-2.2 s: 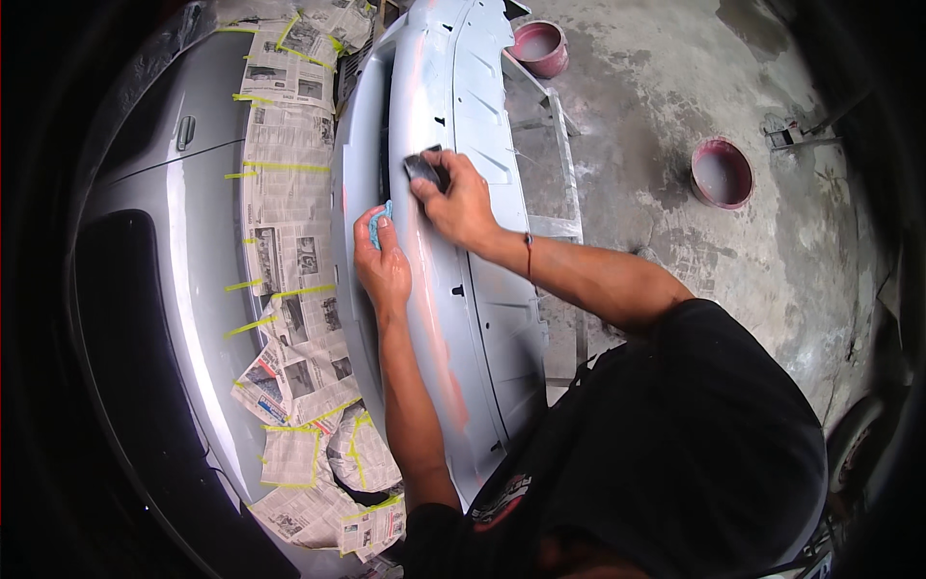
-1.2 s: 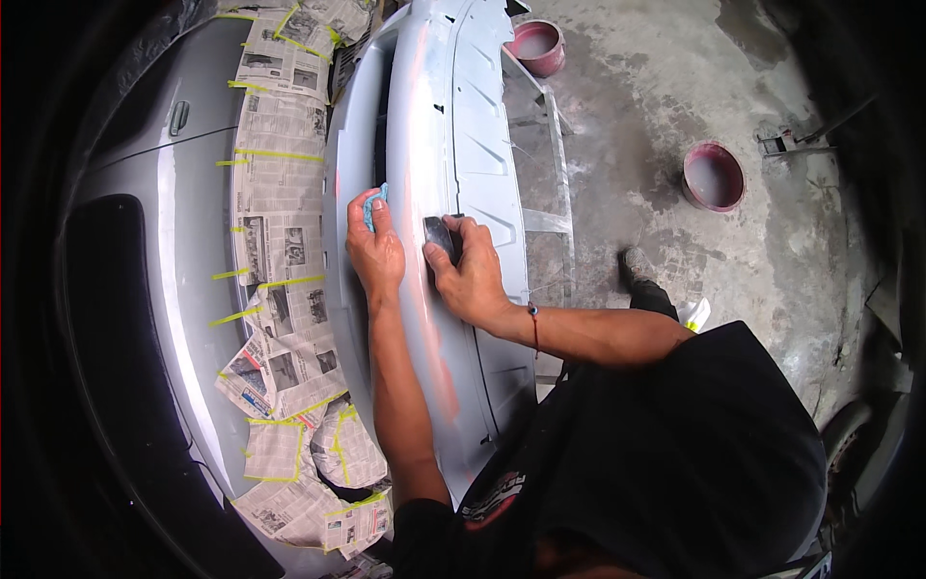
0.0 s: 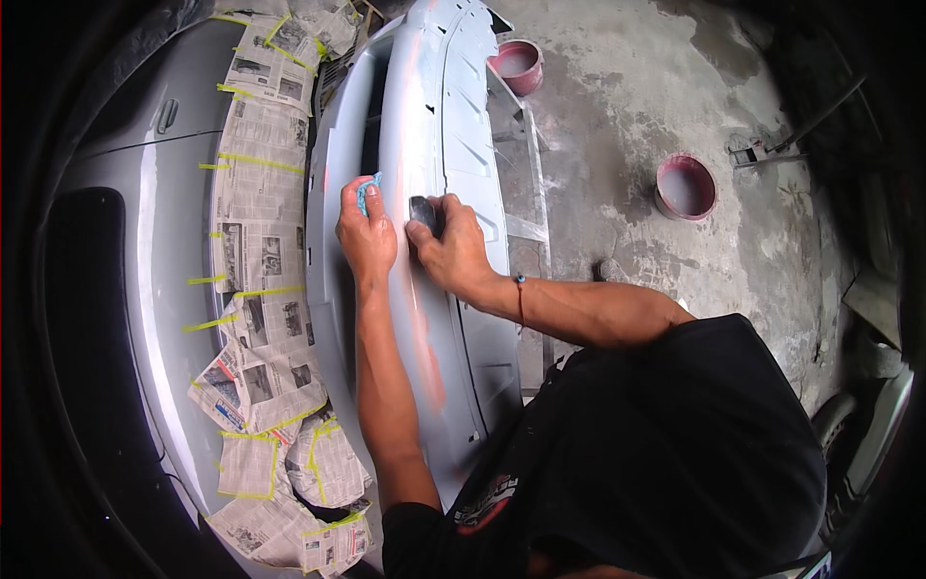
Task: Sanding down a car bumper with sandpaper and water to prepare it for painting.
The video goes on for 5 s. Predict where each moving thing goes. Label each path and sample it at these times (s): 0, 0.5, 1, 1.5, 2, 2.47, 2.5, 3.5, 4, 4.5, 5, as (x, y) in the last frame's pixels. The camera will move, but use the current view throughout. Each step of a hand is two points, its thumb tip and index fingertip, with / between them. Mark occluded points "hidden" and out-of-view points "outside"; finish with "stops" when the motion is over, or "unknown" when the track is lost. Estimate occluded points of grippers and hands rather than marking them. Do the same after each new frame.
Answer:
black sandpaper-wrapped sanding block: (425, 214) (417, 164) (423, 81) (422, 90) (408, 222) (395, 199) (396, 166) (415, 160) (414, 143) (416, 100) (403, 215)
small blue cloth: (366, 194) (365, 192) (367, 192) (389, 107) (370, 281) hidden hidden hidden hidden hidden hidden
left hand: (369, 185)/(365, 180) (371, 184)/(366, 179) (369, 186)/(364, 179) (369, 84)/(367, 111) (377, 276)/(366, 265) (422, 295)/(364, 249) (424, 294)/(366, 248) (429, 282)/(369, 243) (431, 280)/(370, 241) (432, 280)/(371, 240) (426, 286)/(365, 247)
right hand: (412, 217)/(435, 198) (413, 177)/(429, 159) (414, 101)/(424, 89) (410, 117)/(419, 99) (408, 220)/(409, 186) (402, 211)/(401, 180) (405, 170)/(406, 143) (408, 155)/(423, 143) (406, 155)/(420, 141) (407, 124)/(415, 113) (403, 212)/(403, 183)

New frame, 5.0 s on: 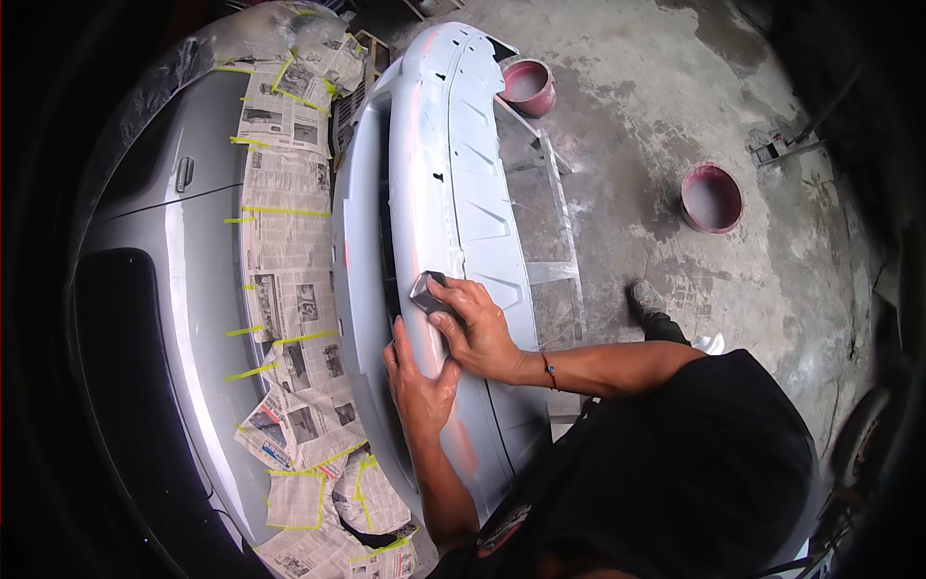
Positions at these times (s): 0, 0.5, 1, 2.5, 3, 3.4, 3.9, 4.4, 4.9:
black sandpaper-wrapped sanding block: (428, 291) (424, 219) (428, 137) (444, 195) (443, 236) (435, 179) (438, 266) (433, 205) (436, 165)
right hand: (428, 289)/(426, 258) (429, 239)/(429, 211) (422, 160)/(427, 147) (433, 209)/(442, 200) (441, 253)/(451, 232) (434, 200)/(441, 185) (433, 255)/(442, 231) (435, 219)/(443, 202) (433, 192)/(438, 171)

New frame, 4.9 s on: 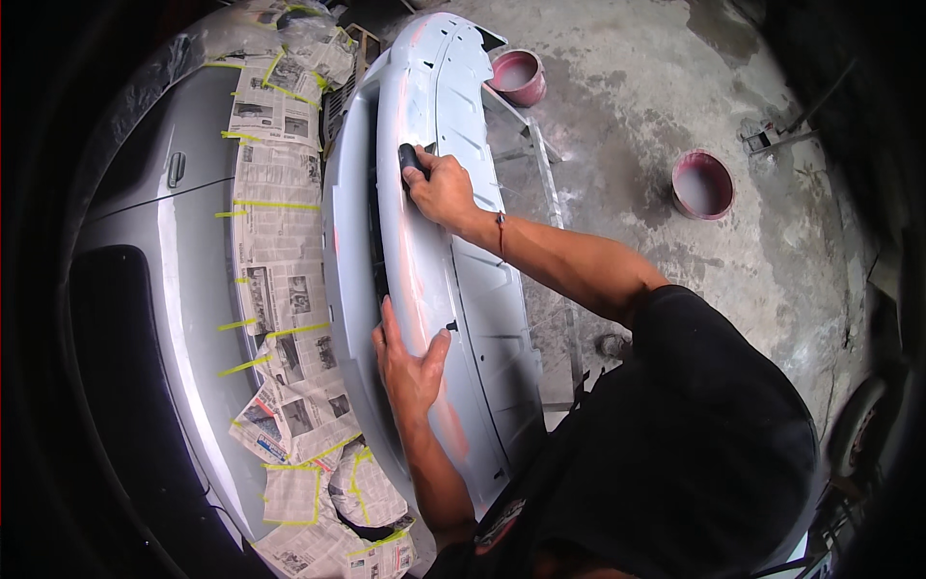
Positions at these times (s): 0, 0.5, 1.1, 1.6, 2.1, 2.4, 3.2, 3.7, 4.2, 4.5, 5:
black sandpaper-wrapped sanding block: (411, 159) (416, 273) (402, 143) (406, 230) (411, 248) (414, 278) (444, 165) (580, 240) (495, 235) (419, 186) (416, 183)
small blue cloth: hidden hidden hidden hidden hidden hidden (398, 294) (383, 246) (372, 203) (388, 316) (396, 318)
left hand: (445, 337)/(383, 303) (441, 342)/(379, 310) (447, 334)/(384, 300) (442, 342)/(381, 309) (442, 343)/(379, 309) (440, 344)/(378, 312) (412, 297)/(427, 278) (396, 113)/(390, 101) (389, 214)/(365, 192) (399, 309)/(385, 289) (398, 317)/(388, 294)
right hand: (408, 185)/(414, 165) (412, 265)/(417, 239) (404, 162)/(408, 148) (411, 226)/(410, 201) (415, 251)/(416, 226) (411, 269)/(413, 243) (447, 170)/(445, 161) (579, 239)/(569, 225) (493, 235)/(491, 218) (412, 200)/(429, 180) (410, 205)/(420, 186)

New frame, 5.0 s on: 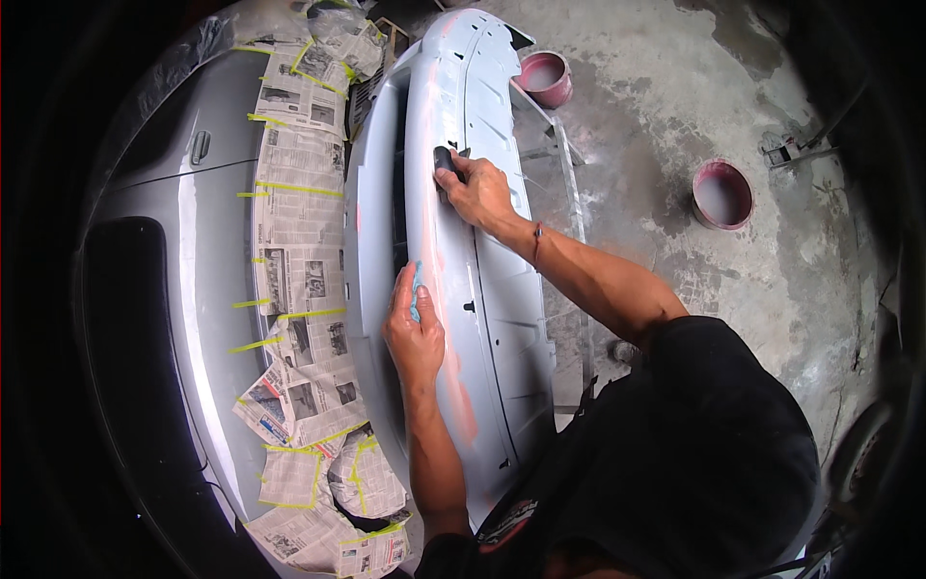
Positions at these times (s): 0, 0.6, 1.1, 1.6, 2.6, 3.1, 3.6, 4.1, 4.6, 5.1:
black sandpaper-wrapped sanding block: (446, 162) (439, 146) (447, 227) (445, 139) (430, 193) (430, 110) (418, 189) (420, 240) (420, 125) (436, 99)
right hand: (438, 182)/(449, 166) (433, 171)/(445, 161) (441, 221)/(454, 203) (436, 175)/(447, 165) (435, 211)/(434, 180) (429, 134)/(430, 113) (427, 196)/(424, 159) (429, 231)/(419, 192) (426, 165)/(416, 132) (432, 132)/(433, 109)

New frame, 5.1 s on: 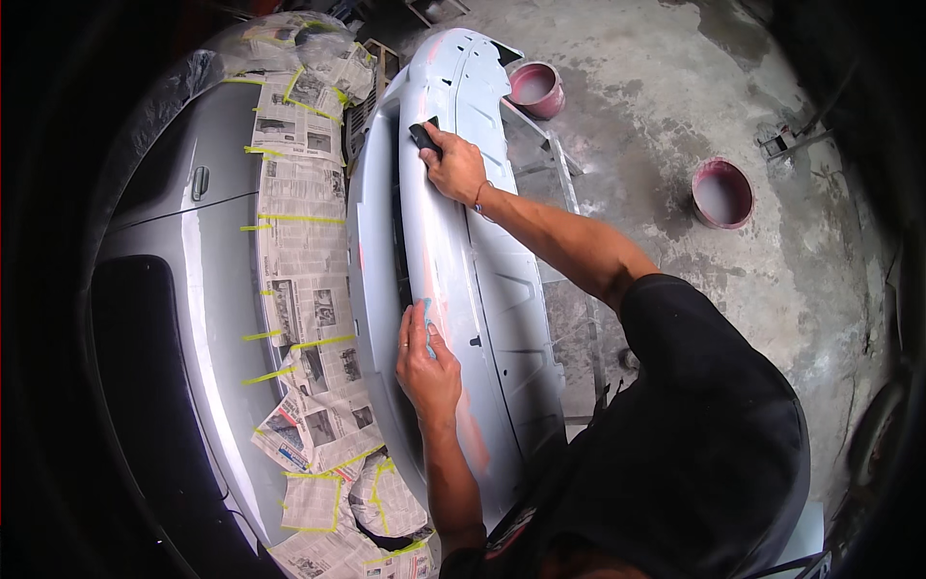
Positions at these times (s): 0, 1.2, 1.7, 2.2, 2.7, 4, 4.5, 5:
black sandpaper-wrapped sanding block: (424, 136) (428, 137) (637, 212) (666, 187) (467, 182) (451, 324) (465, 366) (418, 250)
small blue cloth: (428, 327) (436, 331) (415, 256) (399, 194) (430, 405) (418, 402) (419, 382) hidden
left hand: (425, 334)/(416, 306) (438, 331)/(415, 307) (416, 127)/(418, 111) (423, 190)/(387, 172) (450, 393)/(411, 388) (385, 396)/(399, 377) (394, 388)/(412, 368) (477, 360)/(458, 351)
right hand: (423, 171)/(422, 146) (428, 164)/(425, 137) (634, 220)/(633, 203) (662, 186)/(661, 182) (471, 196)/(467, 167) (454, 324)/(450, 296) (468, 370)/(459, 343) (420, 272)/(399, 221)

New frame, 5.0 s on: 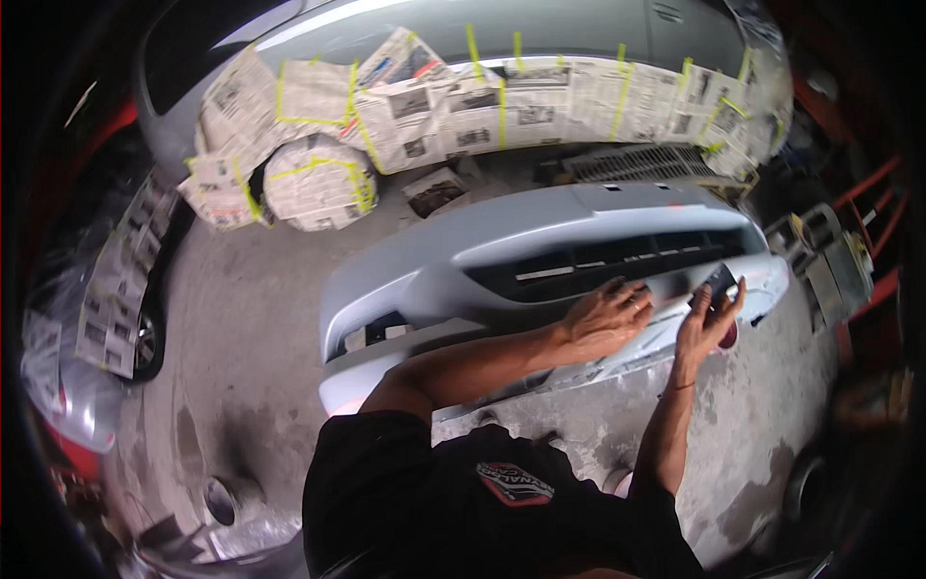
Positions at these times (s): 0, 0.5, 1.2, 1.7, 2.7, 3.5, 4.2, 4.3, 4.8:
black sandpaper-wrapped sanding block: (716, 287) (704, 223) (709, 207) (708, 208) (708, 206) (706, 202) (702, 202) (706, 204) (606, 374)
left hand: (635, 325)/(642, 309) (635, 274)/(623, 265) (688, 318)/(670, 276) outside unknown
right hand: (703, 286)/(736, 276) (697, 223)/(706, 206) (703, 211)/(710, 200) (702, 212)/(708, 197) (702, 211)/(710, 195) (699, 207)/(708, 192) (695, 208)/(705, 192) (699, 207)/(707, 194) (620, 353)/(590, 363)

